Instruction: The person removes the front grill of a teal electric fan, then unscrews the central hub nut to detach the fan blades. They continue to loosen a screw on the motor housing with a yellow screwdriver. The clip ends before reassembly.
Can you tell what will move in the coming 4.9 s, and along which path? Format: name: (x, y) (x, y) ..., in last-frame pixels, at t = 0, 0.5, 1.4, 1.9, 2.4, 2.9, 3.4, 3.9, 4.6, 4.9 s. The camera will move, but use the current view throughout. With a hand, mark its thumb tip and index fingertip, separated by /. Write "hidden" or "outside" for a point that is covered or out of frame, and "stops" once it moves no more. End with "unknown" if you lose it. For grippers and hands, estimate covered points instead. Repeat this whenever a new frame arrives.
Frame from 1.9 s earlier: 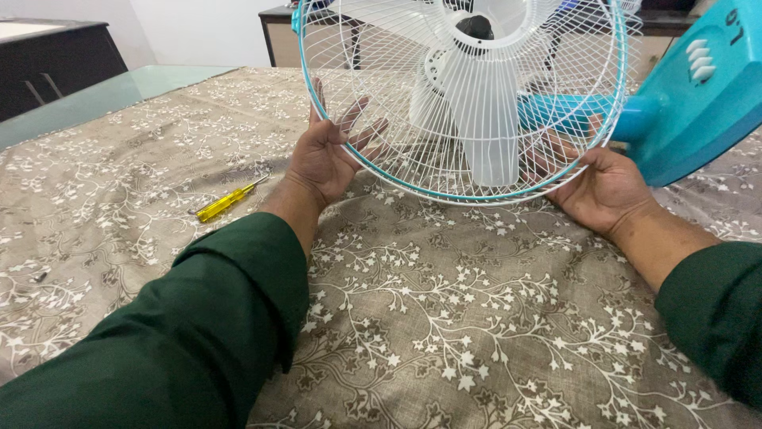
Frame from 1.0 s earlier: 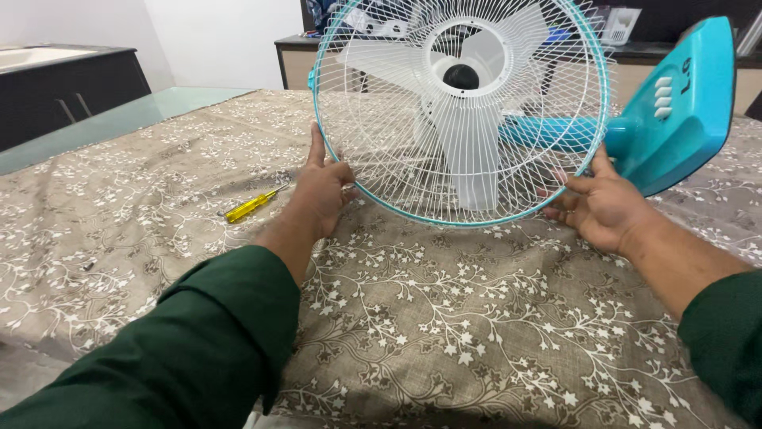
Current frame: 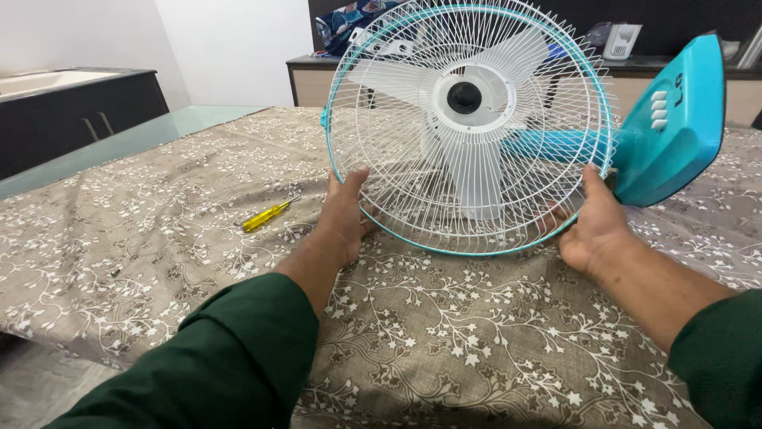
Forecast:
front wire grill with teal rim: (470, 123) (469, 121) (466, 112) (468, 111) (466, 117) (447, 82) (286, 79) (134, 107) (157, 172) (174, 177)
left hand: (366, 172)/(338, 169) (357, 157)/(343, 181) (374, 165)/(329, 175) (285, 213)/(274, 205) (371, 150)/(355, 168) (309, 135)/(308, 167) (97, 178)/(162, 199) (42, 228)/(103, 225) (146, 199)/(179, 197) (216, 194)/(214, 199)
right hand: (590, 167)/(557, 172) (594, 161)/(557, 165) (528, 177)/(579, 165) (533, 176)/(584, 171) (560, 159)/(566, 160) (528, 143)/(610, 136) (413, 170)/(463, 119) (373, 312)/(365, 268) (374, 316)/(367, 276) (369, 314)/(364, 276)

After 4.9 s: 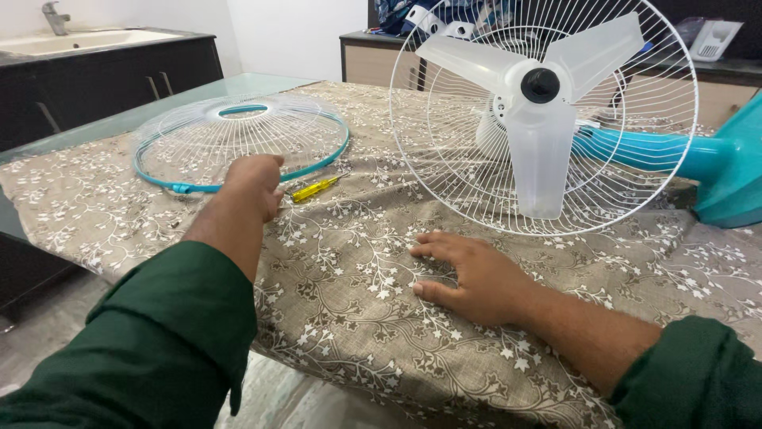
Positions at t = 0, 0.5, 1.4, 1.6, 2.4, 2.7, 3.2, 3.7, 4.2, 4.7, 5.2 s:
translucent three-blade propeller: (539, 111) (539, 111) (539, 111) (539, 111) (520, 91) (522, 95) (521, 98) (512, 100) (514, 102) stops
black hub nut: (539, 85) (539, 85) (539, 85) (539, 85) (537, 66) (537, 66) (537, 70) (528, 72) stops
left hand: (279, 158)/(275, 163) (296, 190)/(284, 186) (408, 119)/(382, 95) (462, 116)/(451, 106) (506, 134)/(504, 112) (508, 138)/(501, 112) (499, 136)/(495, 106) (476, 126)/(490, 97) (491, 133)/(487, 109) (502, 145)/(499, 153) (465, 127)/(472, 67)
right hand: (418, 289)/(414, 253) (433, 269)/(437, 254) (595, 162)/(626, 144) (563, 138)/(584, 115) (519, 81)/(543, 72) (519, 86)/(541, 73) (522, 90)/(546, 76) (519, 82)/(548, 80) (517, 81)/(541, 61) (523, 80)/(552, 72) (527, 95)/(536, 65)

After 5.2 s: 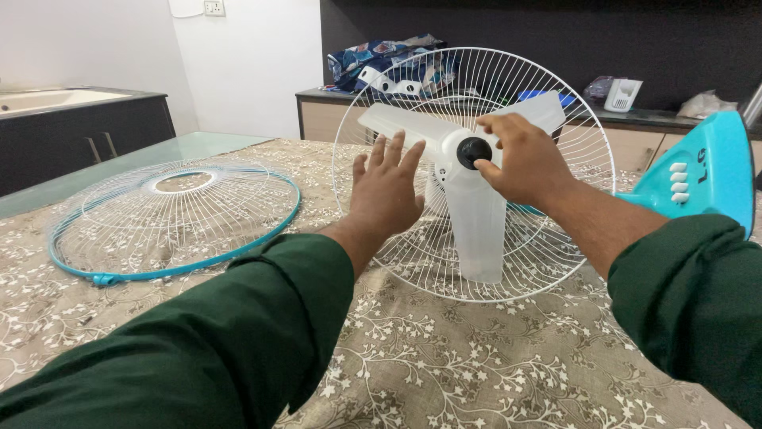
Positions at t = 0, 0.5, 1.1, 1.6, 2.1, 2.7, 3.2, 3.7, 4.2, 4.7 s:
teal fan body with rear grill: (526, 211) (526, 211) (526, 211) (526, 211) (526, 211) (526, 211) (544, 205) (580, 210) (605, 262) (665, 314)
translucent three-blade propeller: (467, 175) (459, 169) (465, 171) (462, 169) (463, 169) (478, 191) stops
left hand: (418, 196)/(420, 139) (428, 207)/(421, 174) (450, 246)/(434, 185) (449, 250)/(435, 187) (449, 253)/(435, 190) (378, 188)/(326, 174) (344, 195)/(362, 207) (329, 199)/(353, 210) (326, 223)/(351, 231) (437, 199)/(423, 161)
right hand: (477, 165)/(482, 136) (482, 156)/(473, 128) (479, 162)/(498, 152) (474, 150)/(488, 133) (472, 170)/(484, 140) (533, 149)/(565, 124) (591, 210)/(571, 220) (625, 210)/(595, 220) (635, 244)/(606, 253) (507, 222)/(530, 167)

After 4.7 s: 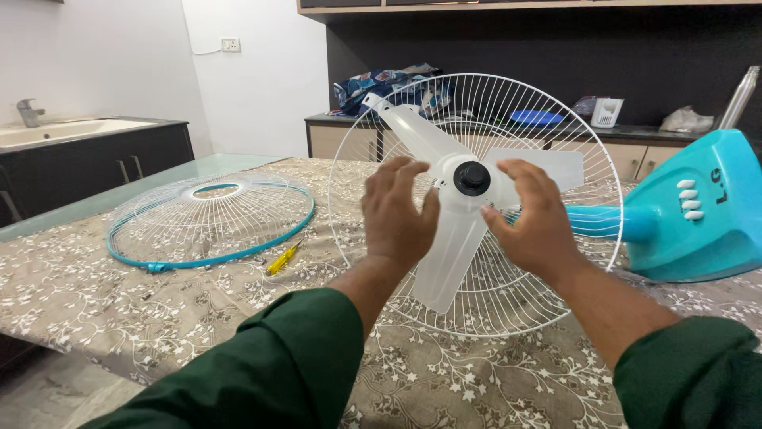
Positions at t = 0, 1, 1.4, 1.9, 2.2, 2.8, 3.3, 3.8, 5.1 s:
translucent three-blade propeller: (466, 204) (459, 203) (456, 211) (467, 194) (467, 194) (467, 194) (471, 192) (481, 192) (402, 154)
black hub nut: (472, 179) (464, 179) (465, 187) (441, 219) (392, 240) (252, 298) (246, 295) stops
left hand: (432, 196)/(419, 166) (458, 238)/(442, 179) (455, 239)/(440, 181) (429, 207)/(432, 202) (389, 218)/(386, 221) (240, 275)/(226, 276) (443, 198)/(422, 206) (477, 183)/(470, 201) (406, 187)/(389, 182)
right hand: (489, 213)/(504, 169) (466, 194)/(480, 181) (461, 202)/(468, 172) (431, 234)/(442, 208) (389, 258)/(390, 225) (344, 344)/(333, 316) (490, 207)/(520, 203) (494, 214)/(499, 207) (427, 238)/(426, 241)

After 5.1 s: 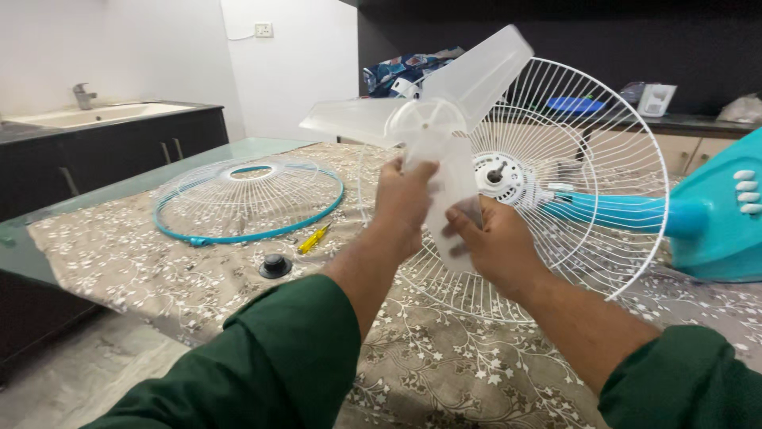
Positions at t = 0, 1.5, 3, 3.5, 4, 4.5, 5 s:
translucent three-blade propeller: (429, 129) (285, 175) (353, 177) stops
yellow screwdriver: (314, 240) (314, 240) (332, 187) (446, 157) (487, 145) (487, 150) (355, 163)
left hand: (432, 164)/(414, 159) (315, 204)/(271, 188) (325, 193)/(327, 189) (456, 160)/(455, 185) (497, 151)/(490, 169) (495, 156)/(482, 168) (381, 166)/(365, 177)
right hand: (451, 215)/(449, 218) (406, 271)/(414, 253) (421, 259)/(432, 244) (504, 224)/(541, 191) (475, 193)/(518, 165) (495, 192)/(512, 168) (493, 201)/(520, 179)

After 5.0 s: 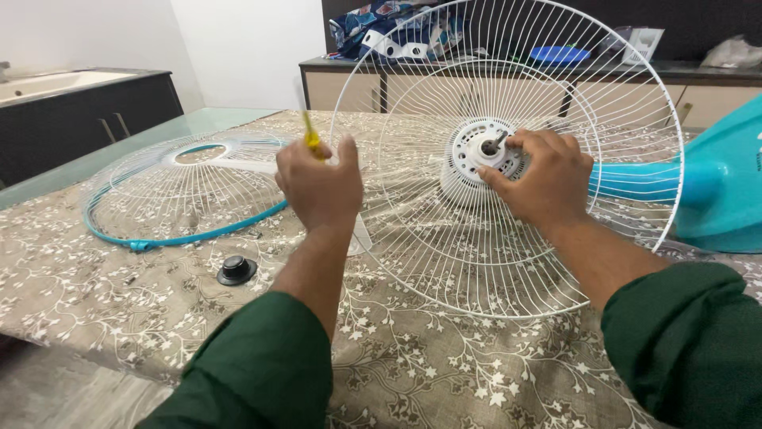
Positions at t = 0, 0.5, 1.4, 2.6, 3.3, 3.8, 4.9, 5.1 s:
teal fan body with rear grill: (598, 180) (602, 178) (576, 182) (572, 204) (572, 200) (578, 185) (585, 184) (579, 184)
yellow screwdriver: (312, 138) (323, 196) stops
left hand: (346, 141)/(326, 156) (350, 192)/(361, 192) (346, 186)/(362, 192) stops
right hand: (482, 178)/(513, 150) (497, 169)/(498, 135) (462, 167)/(500, 136) (502, 161)/(484, 136) (489, 171)/(478, 140) (468, 170)/(506, 152) (505, 163)/(492, 137) (465, 163)/(510, 144)

